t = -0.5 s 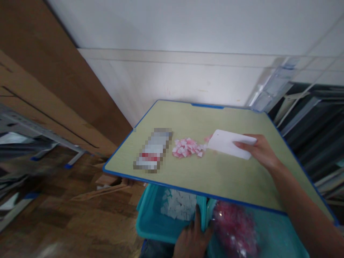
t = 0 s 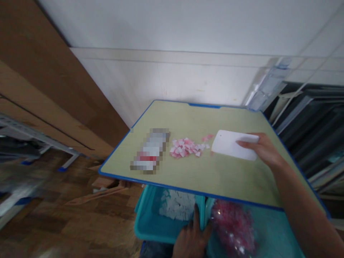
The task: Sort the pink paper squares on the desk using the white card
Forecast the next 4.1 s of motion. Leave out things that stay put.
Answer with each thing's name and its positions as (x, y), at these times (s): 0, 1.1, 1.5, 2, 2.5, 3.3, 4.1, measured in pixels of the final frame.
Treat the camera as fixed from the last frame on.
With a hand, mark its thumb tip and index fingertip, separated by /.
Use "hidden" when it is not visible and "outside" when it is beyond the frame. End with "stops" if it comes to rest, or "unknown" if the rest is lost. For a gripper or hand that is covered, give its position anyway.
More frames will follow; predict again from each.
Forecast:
white plastic card: (235, 145) (223, 149) (224, 159) (256, 188) (266, 170) (238, 142) (249, 179)
single pink paper square: hidden hidden (220, 148) (220, 148) (220, 148) (220, 148) (229, 191)
right hand: (239, 144)/(239, 143) (231, 151)/(231, 152) (231, 161)/(224, 159) (267, 186)/(255, 186) (274, 167)/(267, 164) (246, 145)/(244, 147) (261, 183)/(254, 181)

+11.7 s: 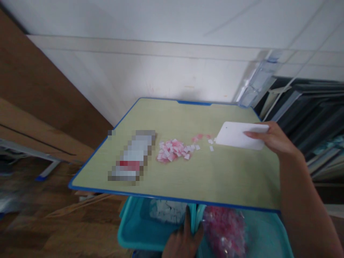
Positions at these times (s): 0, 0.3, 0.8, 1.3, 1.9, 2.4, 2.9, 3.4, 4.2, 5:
white plastic card: (241, 135) (237, 142) (237, 137) (236, 133) (234, 135) (236, 137) (233, 145) (235, 143) (232, 139) (223, 148)
small bunch of white paper squares: (212, 143) (211, 145) (210, 145) (211, 145) (212, 146) (211, 151) (209, 162) (211, 168) (211, 168) (200, 160)
right hand: (247, 135)/(246, 134) (242, 140)/(243, 139) (242, 137)/(242, 136) (239, 132)/(239, 130) (237, 136)/(239, 136) (239, 137)/(243, 138) (239, 145)/(240, 145) (240, 144)/(239, 143) (236, 138)/(238, 140) (230, 149)/(228, 148)

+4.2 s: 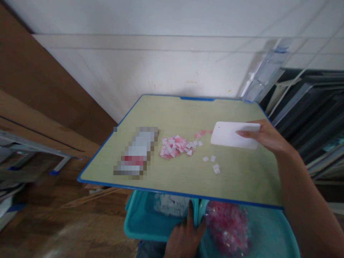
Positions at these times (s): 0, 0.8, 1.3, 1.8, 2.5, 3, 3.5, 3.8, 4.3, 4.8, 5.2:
white plastic card: (235, 135) (226, 144) (244, 150) (224, 154) (210, 170) (182, 180) (177, 192) (229, 140) (239, 124) (229, 125) (226, 133)
small bunch of white paper squares: (213, 164) (202, 155) (209, 154) (194, 168) (190, 175) (166, 193) hidden hidden hidden hidden hidden
small bunch of pink paper squares: (203, 133) (203, 133) (203, 133) (203, 133) (203, 133) (203, 133) (203, 133) (203, 133) (203, 133) (207, 142) (207, 142)
right hand: (240, 134)/(242, 136) (233, 144)/(232, 144) (249, 151)/(248, 150) (230, 155)/(231, 157) (217, 169)/(219, 172) (190, 178)/(195, 182) (188, 191)/(189, 189) (236, 142)/(234, 137) (243, 127)/(242, 124) (233, 127)/(231, 125) (232, 137)/(225, 134)

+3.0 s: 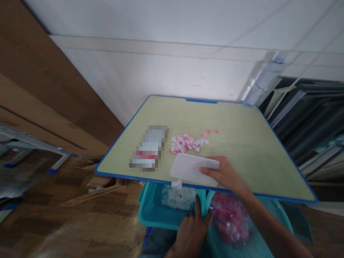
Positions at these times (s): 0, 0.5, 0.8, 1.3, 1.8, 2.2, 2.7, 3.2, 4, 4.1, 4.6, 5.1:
white plastic card: (195, 170) (193, 178) (235, 137) (241, 124) (233, 124) (231, 132) (231, 141) (224, 151) (232, 141) (233, 139) (228, 142) (226, 142)
small bunch of pink paper squares: (209, 132) (209, 132) (209, 132) (209, 132) (212, 140) (212, 140) (221, 159) (223, 167) (227, 166) stops
right hand: (200, 170)/(205, 174) (200, 180)/(199, 179) (240, 139)/(238, 136) (245, 127)/(244, 125) (236, 127)/(234, 125) (235, 135)/(229, 133) (238, 142)/(231, 141) (234, 151)/(223, 151) (241, 141)/(235, 139) (239, 141)/(233, 138) (228, 137)/(228, 128) (156, 196)/(151, 172)

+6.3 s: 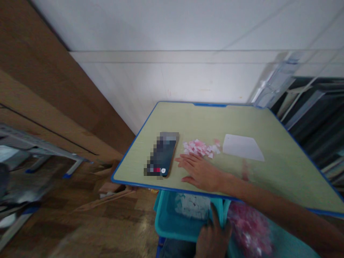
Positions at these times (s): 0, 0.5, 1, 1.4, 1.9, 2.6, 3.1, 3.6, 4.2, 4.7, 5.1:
white plastic card: (242, 147) (242, 147) (242, 147) (242, 147) (242, 147) (243, 147) (243, 146) (257, 141) (258, 139) (252, 151) (250, 158)
small bunch of pink paper squares: (245, 171) (245, 171) (245, 171) (245, 171) (245, 171) (245, 171) (245, 171) (245, 171) (245, 171) (246, 175) (250, 182)
right hand: (183, 181)/(177, 165) (169, 205)/(162, 186) (169, 195)/(165, 175) (168, 195)/(164, 176) (162, 183)/(163, 160) (237, 146)/(234, 130) (238, 151)/(234, 131) (262, 133)/(257, 126) (263, 132)/(257, 127) (252, 144)/(243, 139) (248, 151)/(237, 146)

